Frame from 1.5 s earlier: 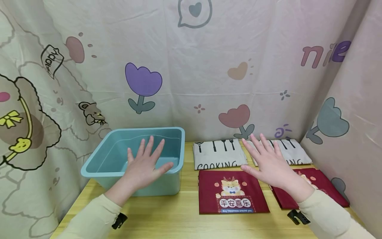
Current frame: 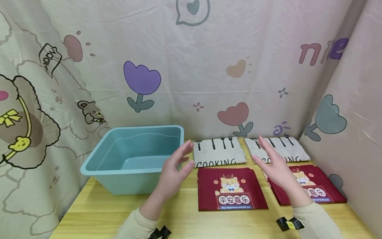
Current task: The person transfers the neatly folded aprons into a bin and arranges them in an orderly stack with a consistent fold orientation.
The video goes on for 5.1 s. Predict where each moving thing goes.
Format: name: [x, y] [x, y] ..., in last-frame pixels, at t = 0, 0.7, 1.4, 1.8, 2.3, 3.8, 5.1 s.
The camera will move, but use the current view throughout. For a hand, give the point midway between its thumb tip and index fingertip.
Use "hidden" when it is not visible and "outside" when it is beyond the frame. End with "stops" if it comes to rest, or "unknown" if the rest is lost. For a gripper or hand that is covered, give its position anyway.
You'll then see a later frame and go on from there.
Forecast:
left hand: [189, 152] [197, 165] [196, 175] [196, 181] [197, 182] [196, 183] [200, 176]
right hand: [254, 147] [257, 158] [256, 174] [256, 179] [255, 182] [255, 182] [260, 175]

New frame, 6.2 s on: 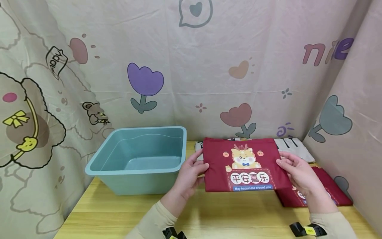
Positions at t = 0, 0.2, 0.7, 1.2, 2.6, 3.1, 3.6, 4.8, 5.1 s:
folded red apron with cartoon print: [245, 164] [243, 160] [228, 154] [209, 150] [163, 139] [155, 140] [148, 142] [156, 165] [156, 165]
left hand: [203, 157] [199, 153] [183, 146] [165, 143] [122, 132] [114, 133] [108, 135] [103, 142] [106, 144]
right hand: [276, 157] [274, 154] [258, 148] [241, 144] [193, 136] [184, 136] [175, 136] [170, 136] [172, 132]

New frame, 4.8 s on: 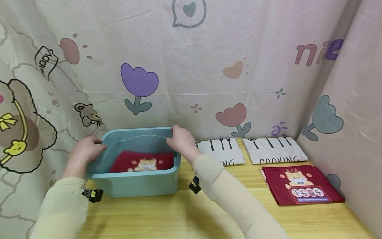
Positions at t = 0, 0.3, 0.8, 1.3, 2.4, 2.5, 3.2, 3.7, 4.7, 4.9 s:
folded red apron with cartoon print: [301, 184] [301, 184] [301, 184] [301, 184] [301, 184] [301, 184] [301, 184] [302, 184] [296, 184] [291, 184]
left hand: [96, 144] [100, 146] [112, 147] [126, 149] [158, 157] [161, 158] [176, 160] [187, 161] [212, 166] [215, 168]
right hand: [165, 137] [167, 133] [175, 140] [190, 149] [228, 154] [234, 154] [270, 160] [288, 170] [289, 183] [283, 183]

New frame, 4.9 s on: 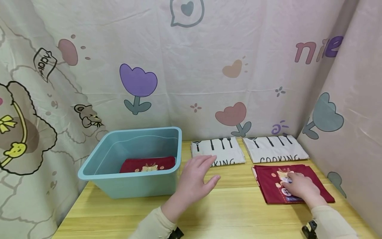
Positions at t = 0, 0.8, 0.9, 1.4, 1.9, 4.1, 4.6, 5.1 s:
folded red apron with cartoon print: [291, 183] [267, 184] [265, 184] [258, 184] stops
left hand: [215, 168] [216, 171] [216, 171] [216, 173] [218, 174] [223, 178] [224, 179] [225, 181]
right hand: [284, 181] [261, 180] [259, 181] [251, 182] [256, 180] unknown

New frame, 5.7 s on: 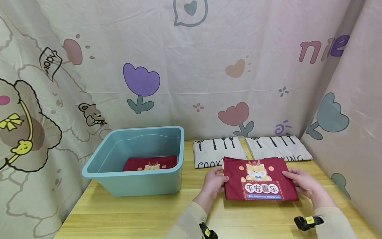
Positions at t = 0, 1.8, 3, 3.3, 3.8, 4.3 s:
folded red apron with cartoon print: [259, 178] [248, 152] [212, 144] [203, 144] [189, 141] [173, 141]
left hand: [224, 175] [207, 146] [169, 139] [160, 138] [146, 136] [132, 135]

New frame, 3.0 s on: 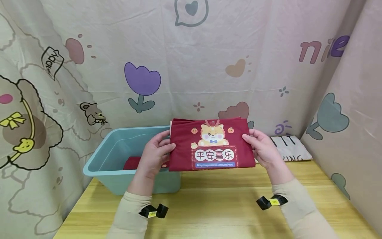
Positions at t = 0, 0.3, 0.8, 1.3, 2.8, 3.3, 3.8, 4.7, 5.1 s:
folded red apron with cartoon print: [212, 143] [203, 143] [189, 140] [173, 140] [143, 143] [141, 144] [140, 148] [152, 165] [152, 165]
left hand: [169, 138] [161, 137] [147, 135] [133, 134] [107, 137] [105, 138] [104, 142] [112, 143] [121, 146]
right hand: [241, 135] [232, 135] [217, 132] [203, 131] [170, 134] [166, 136] [168, 136] [178, 134] [186, 137]

